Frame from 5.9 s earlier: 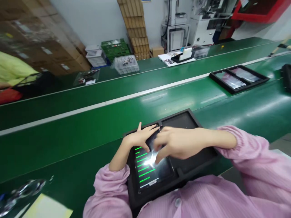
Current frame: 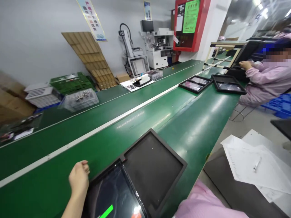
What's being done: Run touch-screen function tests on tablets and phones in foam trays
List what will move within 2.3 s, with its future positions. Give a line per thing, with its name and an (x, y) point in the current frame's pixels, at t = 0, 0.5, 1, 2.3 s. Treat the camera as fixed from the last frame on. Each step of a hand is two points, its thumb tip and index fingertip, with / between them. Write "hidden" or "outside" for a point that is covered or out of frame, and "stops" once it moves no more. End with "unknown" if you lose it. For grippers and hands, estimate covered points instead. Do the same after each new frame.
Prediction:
flat black foam panel: (283, 128) (201, 123) (180, 128) (177, 130)
left hand: (83, 160)/(85, 164) (73, 169)/(76, 174) (119, 202)/(99, 183) (130, 179)/(125, 168)

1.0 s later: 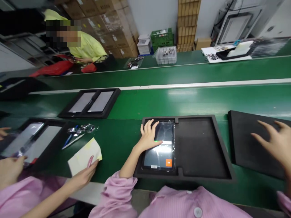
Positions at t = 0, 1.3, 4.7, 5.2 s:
black foam tray with one tablet: (184, 147) (184, 147) (200, 132) (230, 95)
black foam tray with two tablets: (90, 103) (90, 103) (90, 103) (135, 92)
left hand: (162, 142)/(158, 122) (175, 137)/(174, 126) (163, 157)/(157, 135) (154, 114)/(149, 111)
right hand: (252, 131)/(259, 121) (204, 127)/(200, 125) unknown

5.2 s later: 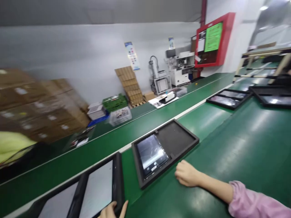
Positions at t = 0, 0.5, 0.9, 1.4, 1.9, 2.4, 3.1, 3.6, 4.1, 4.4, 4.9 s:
black foam tray with two tablets: (80, 194) outside outside outside outside stops
right hand: (179, 171)/(179, 173) (166, 182)/(161, 174) (213, 196)/(202, 178) outside outside/(191, 217) outside/(190, 203) outside/(188, 201) (179, 178)/(174, 168) (181, 181)/(177, 175) (181, 183)/(181, 181) (186, 165)/(184, 172)

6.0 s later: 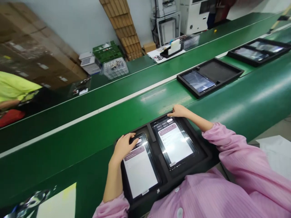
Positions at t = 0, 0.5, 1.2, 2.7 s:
left hand: (137, 138)/(135, 138) (133, 136)/(133, 140) (138, 137)/(135, 139) (149, 151)/(148, 142)
right hand: (167, 115)/(174, 115) (165, 120)/(172, 114) (172, 117)/(174, 115) (183, 122)/(181, 124)

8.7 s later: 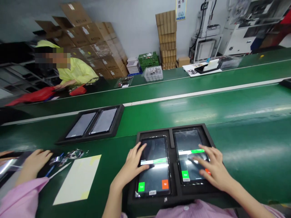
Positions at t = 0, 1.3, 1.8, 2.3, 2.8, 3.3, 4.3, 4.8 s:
black foam tray with two tablets: (174, 163) (174, 163) (177, 161) (180, 154) (175, 111) (189, 111) stops
black foam tray with two tablets: (92, 124) (92, 124) (92, 124) (92, 124) (92, 124) (116, 117) (122, 145) (173, 164)
right hand: (197, 165)/(192, 157) (201, 140)/(199, 133) (207, 140)/(198, 133) (211, 136)/(206, 128) (205, 138)/(200, 135) (204, 137)/(200, 136) (193, 140)/(187, 137) (219, 161)/(214, 147)

